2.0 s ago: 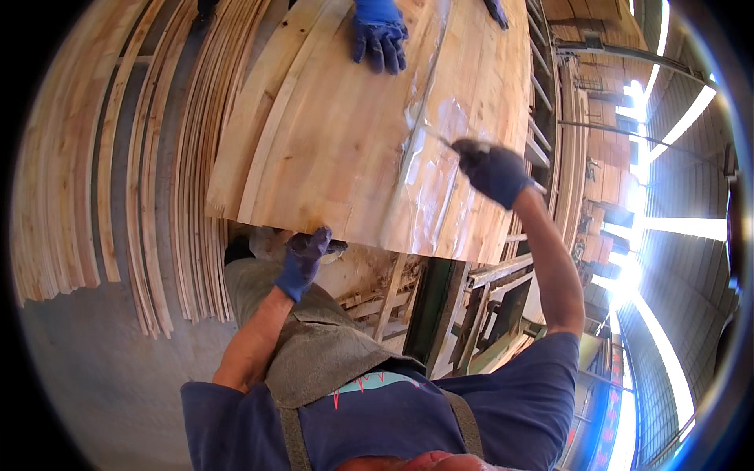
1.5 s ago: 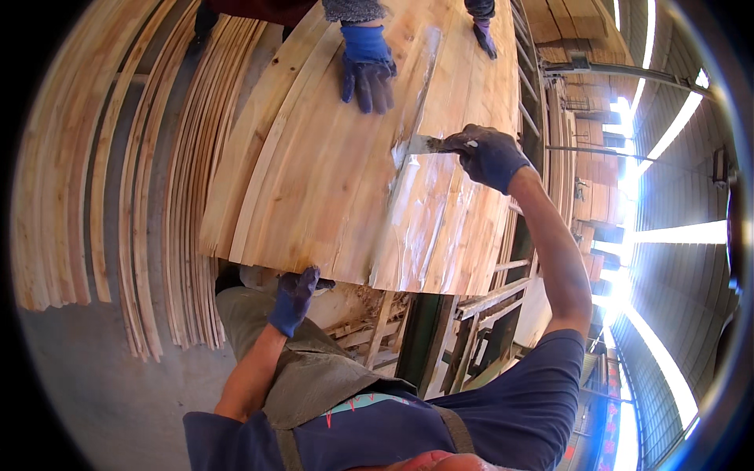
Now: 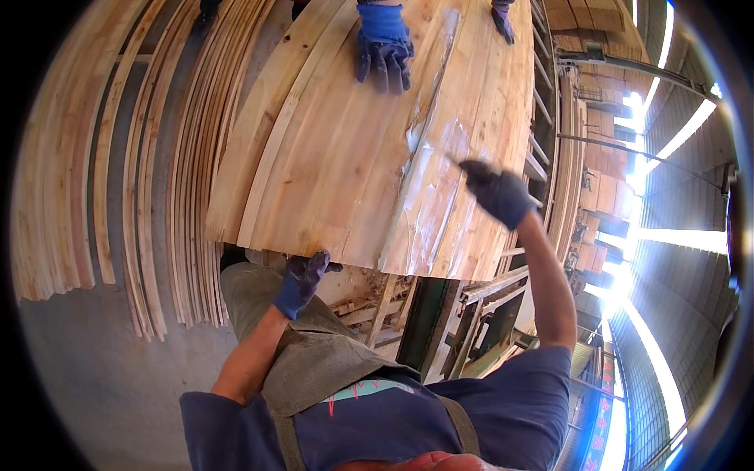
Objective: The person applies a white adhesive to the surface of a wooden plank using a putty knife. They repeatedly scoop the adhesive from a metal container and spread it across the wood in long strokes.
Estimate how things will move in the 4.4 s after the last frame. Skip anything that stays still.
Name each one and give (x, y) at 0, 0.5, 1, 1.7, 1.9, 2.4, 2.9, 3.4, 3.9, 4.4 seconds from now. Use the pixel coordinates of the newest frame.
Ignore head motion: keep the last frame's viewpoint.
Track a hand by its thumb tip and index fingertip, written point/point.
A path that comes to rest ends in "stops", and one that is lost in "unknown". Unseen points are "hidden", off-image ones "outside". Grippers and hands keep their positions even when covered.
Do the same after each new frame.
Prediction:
metal putty knife: (455, 161) (451, 126) (452, 180) (438, 208) (420, 197) (395, 131) (435, 46) outside outside outside
long wooden edge plank: (253, 115) (253, 115) (253, 115) (253, 115) (255, 107) (270, 84) (276, 77) (300, 69) (298, 84) (307, 83)
left hand: (322, 258)/(327, 257) (330, 255)/(334, 257) (327, 245)/(330, 232) (256, 231)/(272, 217) (228, 231)/(244, 210) (254, 222)/(248, 205) (241, 213)/(250, 202) (242, 235)/(266, 227) (271, 262)/(272, 248) (266, 253)/(269, 254)
right hand: (471, 180)/(463, 163) (467, 136)/(461, 129) (477, 201)/(469, 184) (472, 233)/(462, 214) (463, 224)/(450, 203) (444, 162)/(428, 144) (470, 70)/(455, 60) outside outside outside

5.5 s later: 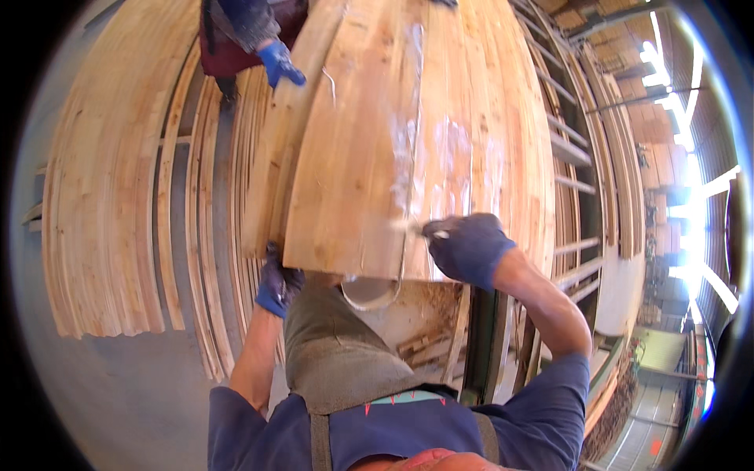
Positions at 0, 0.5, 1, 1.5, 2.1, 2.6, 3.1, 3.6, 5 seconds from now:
metal putty knife: (415, 228) (378, 1) outside (347, 18) (348, 11) (332, 63) (372, 15) (485, 250) (365, 298)
long wooden edge plank: (280, 135) (305, 120) (312, 136) (303, 129) (316, 137) (309, 131) (310, 132) (276, 172) (273, 134)
left hand: (269, 243)/(289, 242) (297, 275)/(311, 273) (302, 293)/(312, 295) (301, 272)/(309, 272) (300, 276)/(322, 278) (298, 267)/(321, 269) (296, 269)/(320, 269) (269, 249)/(288, 247) (233, 237)/(248, 237)
right hand: (437, 241)/(432, 236) (390, 7)/(387, 3) outside (360, 22)/(367, 22) (360, 4)/(360, 9) (347, 39)/(347, 45) (382, 3)/(381, 4) (532, 272)/(522, 264) (376, 308)/(370, 305)

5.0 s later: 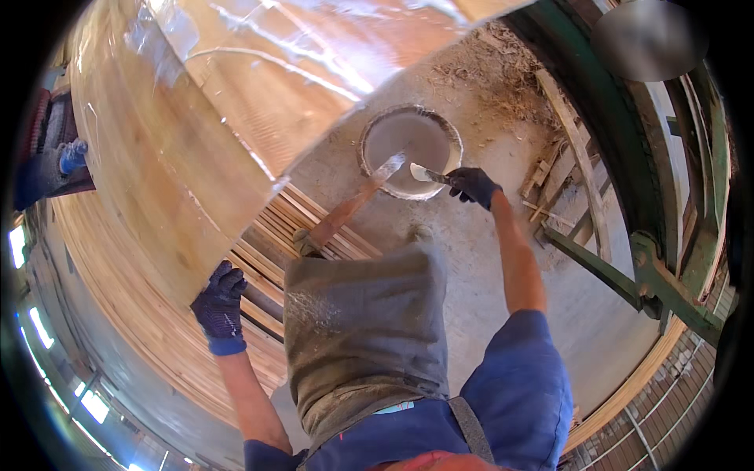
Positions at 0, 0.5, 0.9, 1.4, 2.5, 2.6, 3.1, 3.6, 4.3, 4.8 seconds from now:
metal putty knife: (432, 177) (480, 182) hidden (92, 50) (98, 232) (109, 254) (149, 316) (135, 304) (73, 145) (72, 83)
long wooden edge plank: (135, 165) (113, 161) (139, 126) (177, 97) (154, 144) (149, 148) (129, 176) (144, 163) (156, 121) (157, 111)
left hand: (192, 282)/(211, 261) (213, 258)/(244, 247) (248, 240)/(280, 235) (287, 244)/(299, 238) (246, 254)/(249, 240) (245, 252)/(246, 237) (220, 254)/(223, 229) (235, 239)/(232, 218) (271, 230)/(267, 213) (259, 258)/(268, 242)
right hand: (453, 179)/(446, 180) (506, 211)/(491, 200) unknown

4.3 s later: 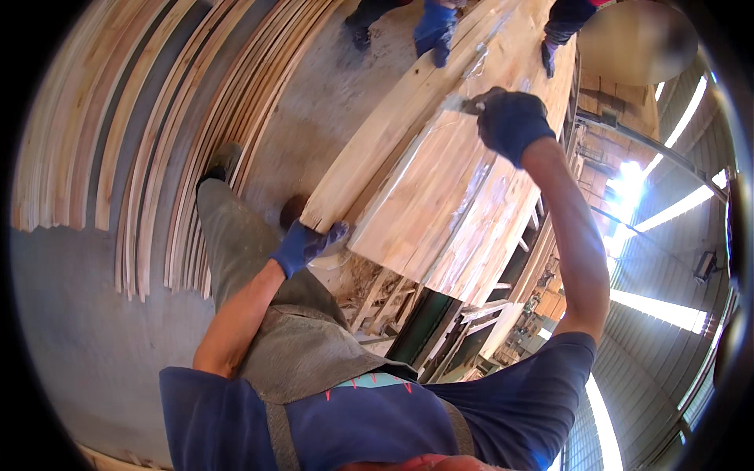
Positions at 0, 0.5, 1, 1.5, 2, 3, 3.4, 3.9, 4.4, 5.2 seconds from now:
metal putty knife: (464, 106) (492, 50) (489, 60) (444, 125) (468, 94) (475, 125) (479, 80) (423, 172) (480, 81) (495, 49)
left hand: (332, 227)/(333, 215) (336, 241)/(332, 233) (334, 246)/(330, 234) (333, 242)/(329, 227) (334, 243)/(332, 237) (334, 244)/(329, 233) (333, 249)/(331, 233) (331, 245)/(327, 232) (333, 253)/(330, 241) (320, 247)/(323, 234)
right hand: (486, 114)/(486, 112) (514, 53)/(514, 53) (504, 70)/(503, 68) (479, 135)/(470, 131) (498, 100)/(498, 95) (501, 131)/(496, 123) (504, 87)/(499, 83) (454, 190)/(448, 177) (512, 85)/(501, 79) (510, 74)/(505, 60)

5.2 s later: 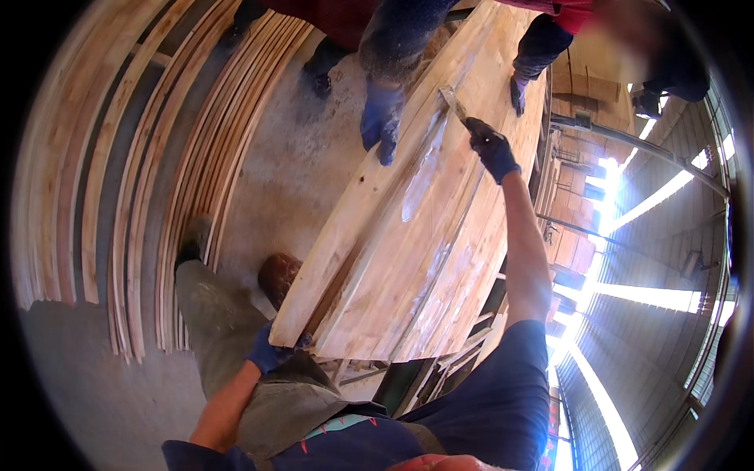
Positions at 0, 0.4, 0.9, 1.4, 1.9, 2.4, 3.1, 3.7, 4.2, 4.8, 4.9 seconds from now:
metal putty knife: (456, 108) (486, 118) (456, 112) (460, 125) (456, 149) (462, 236) (462, 188) (419, 263) (412, 257) (461, 185) (464, 145)
long wooden edge plank: (368, 191) (360, 184) (365, 187) (363, 188) (355, 188) (352, 213) (348, 195) (344, 209) (345, 200) (352, 190) (347, 187)
left hand: (294, 334)/(295, 320) (299, 340)/(295, 324) (298, 340)/(294, 324) (294, 337)/(294, 320) (299, 331)/(299, 322) (311, 346)/(305, 330) (301, 347)/(297, 337) (301, 340)/(299, 333) (299, 335)/(300, 327) (289, 329)/(292, 325) (287, 329)/(289, 324)
right hand: (473, 135)/(468, 119) (504, 149)/(498, 136) (474, 125)/(469, 124) (476, 142)/(471, 134) (468, 162)/(466, 158) (489, 255)/(478, 244) (484, 208)/(480, 197) (455, 279)/(454, 267) (443, 286)/(438, 273) (483, 205)/(473, 192) (484, 172)/(475, 160)

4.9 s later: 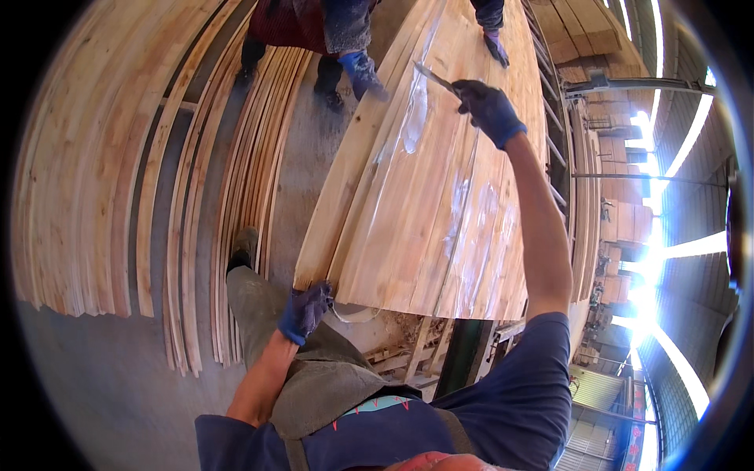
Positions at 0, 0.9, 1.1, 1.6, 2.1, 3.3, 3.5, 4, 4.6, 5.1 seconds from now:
metal putty knife: (438, 80) (419, 110) (421, 129) (418, 115) (404, 164) (414, 154) (381, 222) (350, 297) (369, 266) (339, 303)
long wooden edge plank: (355, 144) (359, 149) (359, 145) (358, 152) (357, 153) (356, 153) (356, 158) (348, 172) stops
left hand: (319, 283)/(322, 280) (325, 280)/(329, 280) (327, 285)/(333, 283) (328, 287)/(334, 280) (334, 285)/(336, 273) (332, 289)/(338, 283) (331, 283)/(335, 274) (335, 276)/(344, 270) (331, 273)/(339, 262) (334, 276)/(343, 273)
right hand: (464, 96)/(454, 91) (456, 119)/(444, 112) (458, 132)/(445, 125) (453, 125)/(441, 118) (446, 177)/(434, 168) (438, 158)/(437, 156) (417, 238)/(415, 226) (396, 314)/(391, 301) (404, 283)/(400, 271) (374, 313)/(376, 303)

